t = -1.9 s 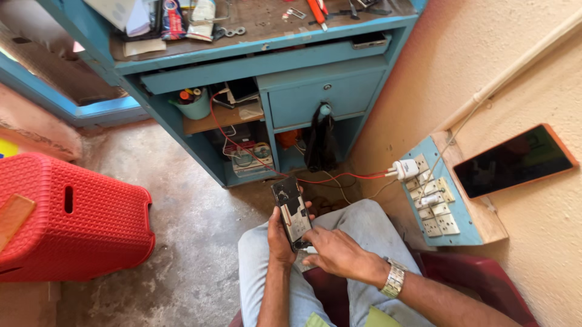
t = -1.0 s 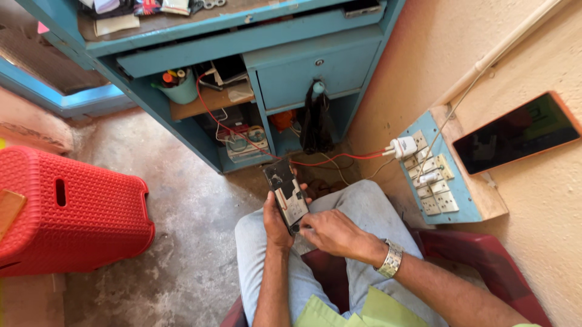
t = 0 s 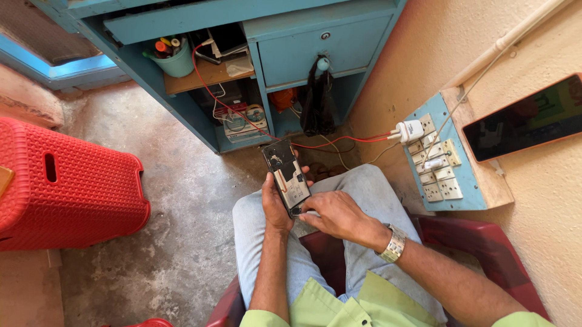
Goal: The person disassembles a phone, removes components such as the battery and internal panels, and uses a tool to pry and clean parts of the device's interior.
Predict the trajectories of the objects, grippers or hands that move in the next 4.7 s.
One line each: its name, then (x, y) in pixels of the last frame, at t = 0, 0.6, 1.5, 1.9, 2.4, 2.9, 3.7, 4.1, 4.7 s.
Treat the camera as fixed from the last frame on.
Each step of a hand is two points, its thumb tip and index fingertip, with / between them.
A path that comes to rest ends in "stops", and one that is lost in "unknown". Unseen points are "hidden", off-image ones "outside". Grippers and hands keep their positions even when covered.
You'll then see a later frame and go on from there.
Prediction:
small silver screwdriver: (310, 213) (316, 46) outside (330, 208) (322, 214) (319, 215) (313, 212) stops
right hand: (302, 219)/(306, 212) (319, 52)/(323, 46) outside (322, 213)/(322, 200) (315, 218)/(317, 209) (314, 221)/(314, 210) (309, 215)/(318, 217) (311, 216)/(316, 212) (309, 219)/(310, 208)

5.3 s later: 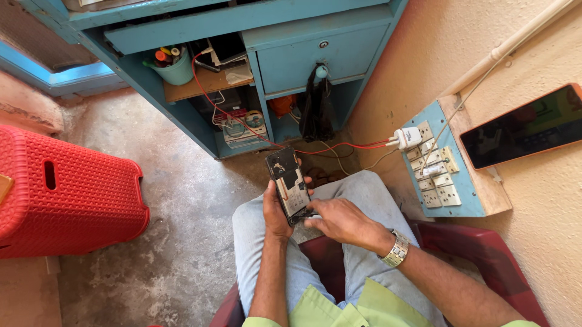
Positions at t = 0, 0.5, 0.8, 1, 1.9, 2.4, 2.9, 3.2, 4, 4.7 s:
small silver screwdriver: (312, 218) (312, 216) (317, 218) (320, 214) hidden hidden (335, 218) (331, 220) (324, 218) (319, 216)
left hand: (269, 181)/(294, 165) (267, 181)/(293, 164) (266, 181)/(292, 164) (266, 180)/(291, 163) (277, 179)/(306, 167) (274, 178)/(302, 163) (269, 177)/(294, 159) (266, 179)/(291, 160) (273, 180)/(296, 162) (276, 182)/(299, 166)

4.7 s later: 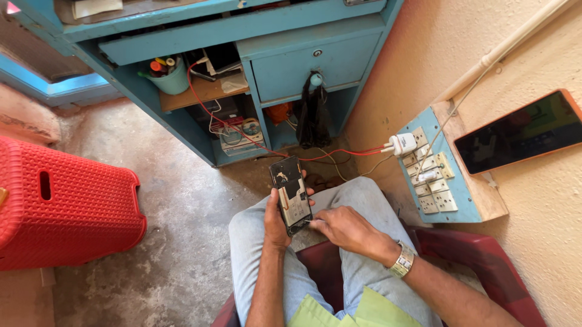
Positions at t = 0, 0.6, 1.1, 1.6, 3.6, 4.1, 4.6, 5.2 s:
small silver screwdriver: (316, 222) (317, 215) (319, 217) (314, 214) hidden (330, 200) (333, 218) (326, 210)
right hand: (314, 231)/(315, 216) (315, 225)/(316, 208) (314, 223)/(315, 212) (312, 221)/(316, 208) (266, 16)/(275, 5) (324, 203)/(323, 190) (328, 220)/(328, 212) (320, 221)/(329, 218)

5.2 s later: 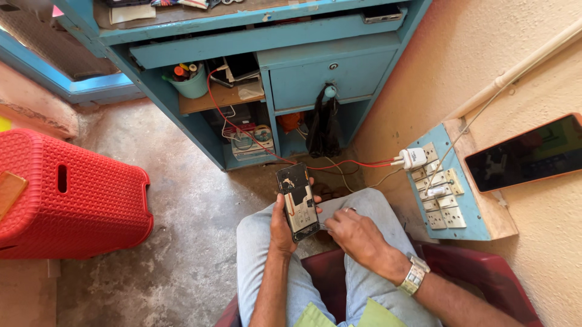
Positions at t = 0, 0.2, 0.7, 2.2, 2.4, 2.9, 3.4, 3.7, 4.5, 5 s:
small silver screwdriver: (333, 221) (327, 225) (327, 224) (330, 224) (334, 223) (346, 132) outside (309, 54) (340, 234) (336, 235)
right hand: (327, 231)/(335, 229) (326, 231)/(337, 229) (328, 233)/(330, 224) (328, 229)/(330, 219) (334, 229)/(333, 219) (336, 138)/(339, 128) outside outside (334, 238)/(335, 228) (329, 238)/(331, 229)

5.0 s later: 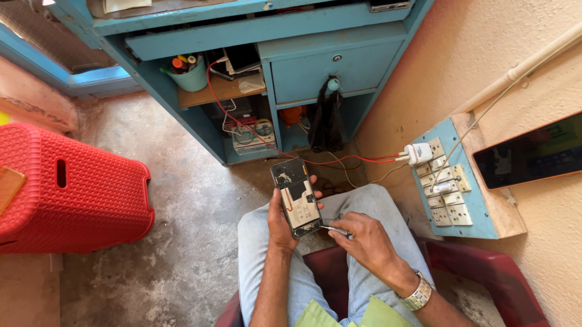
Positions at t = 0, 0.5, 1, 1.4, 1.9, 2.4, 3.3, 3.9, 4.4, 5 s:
small silver screwdriver: (338, 231) (331, 228) (332, 226) (331, 224) (329, 222) (333, 223) (326, 223) (317, 226) (324, 220) (322, 220)
right hand: (331, 234)/(334, 225) (327, 233)/(336, 229) (330, 233)/(331, 224) (329, 234)/(327, 217) (327, 230)/(328, 215) (328, 227)/(330, 220) (321, 228)/(322, 223) (326, 230)/(325, 219) stops

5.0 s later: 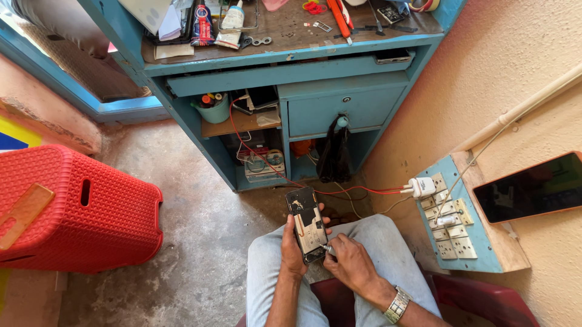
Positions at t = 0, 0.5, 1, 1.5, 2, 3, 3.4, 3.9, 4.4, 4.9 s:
black phone with exposed battery: (307, 224) (309, 224) (313, 223) (314, 224) (312, 225) (336, 244) (336, 252) (331, 254) (316, 243) (310, 232)
small silver screwdriver: (328, 249) (341, 172) (303, 19) (371, 12) (361, 25) stops
left hand: (287, 215)/(313, 203) (288, 213)/(313, 200) (292, 213)/(320, 202) (293, 213)/(321, 204) (292, 214)/(319, 203) (332, 238)/(332, 219) (312, 243)/(343, 226) (299, 241)/(336, 224) (304, 224)/(319, 231) (300, 215)/(310, 211)
right hand: (330, 256)/(335, 250) (331, 170)/(339, 173) (302, 25)/(311, 26) (372, 21)/(378, 8) (386, 28)/(386, 26) (357, 282)/(346, 253) (335, 303)/(356, 258) (337, 294)/(354, 263) (368, 218)/(364, 209) (344, 135)/(346, 129)

